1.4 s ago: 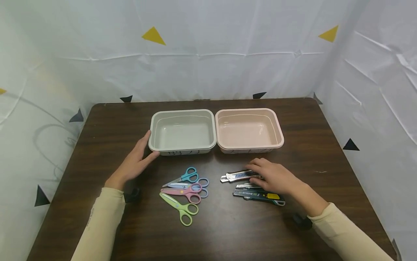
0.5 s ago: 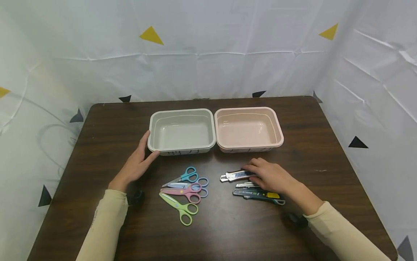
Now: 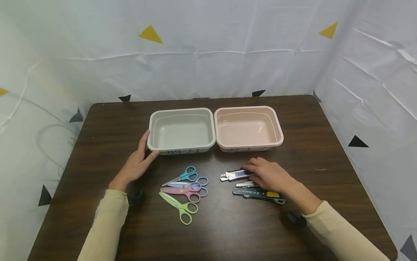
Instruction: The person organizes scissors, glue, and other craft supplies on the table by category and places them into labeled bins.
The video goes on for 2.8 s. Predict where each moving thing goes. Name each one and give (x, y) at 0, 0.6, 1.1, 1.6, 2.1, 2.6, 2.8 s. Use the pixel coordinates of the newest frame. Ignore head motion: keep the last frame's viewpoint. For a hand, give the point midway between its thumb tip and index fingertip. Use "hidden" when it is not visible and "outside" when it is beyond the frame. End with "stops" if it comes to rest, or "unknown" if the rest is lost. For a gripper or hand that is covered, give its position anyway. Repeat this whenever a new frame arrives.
wide silver utility knife with black grip: (242, 174) (242, 174) (242, 173) (244, 171) (242, 166) (246, 150) (249, 144)
right hand: (245, 172) (245, 171) (246, 171) (248, 170) (247, 164) (250, 149) (253, 143)

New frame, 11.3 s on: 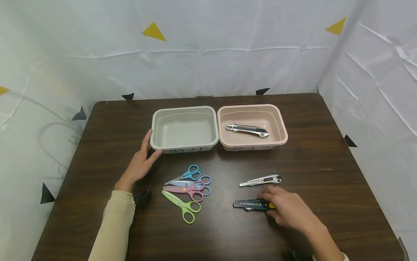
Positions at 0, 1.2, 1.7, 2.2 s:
black utility knife with yellow slider: (259, 205) (267, 173) (268, 156) (267, 139)
right hand: (262, 202) (269, 173) (271, 156) (270, 140)

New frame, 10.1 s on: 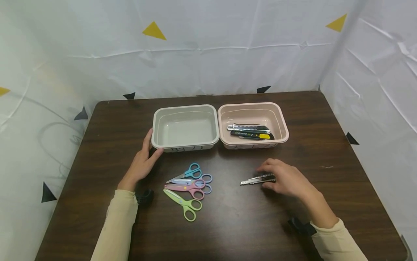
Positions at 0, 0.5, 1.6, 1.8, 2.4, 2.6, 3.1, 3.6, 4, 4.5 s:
slim silver utility knife: (261, 179) (262, 179) (260, 181) (260, 181) (260, 181) (260, 181) (261, 183) (261, 179) (260, 173) (263, 156)
right hand: (259, 176) (260, 178) (260, 178) (260, 178) (260, 179) (261, 179) (261, 180) (261, 178) (260, 171) (263, 155)

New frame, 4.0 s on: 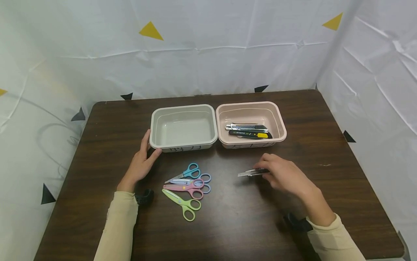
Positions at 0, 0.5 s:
slim silver utility knife: (259, 172) (261, 155)
right hand: (258, 170) (261, 154)

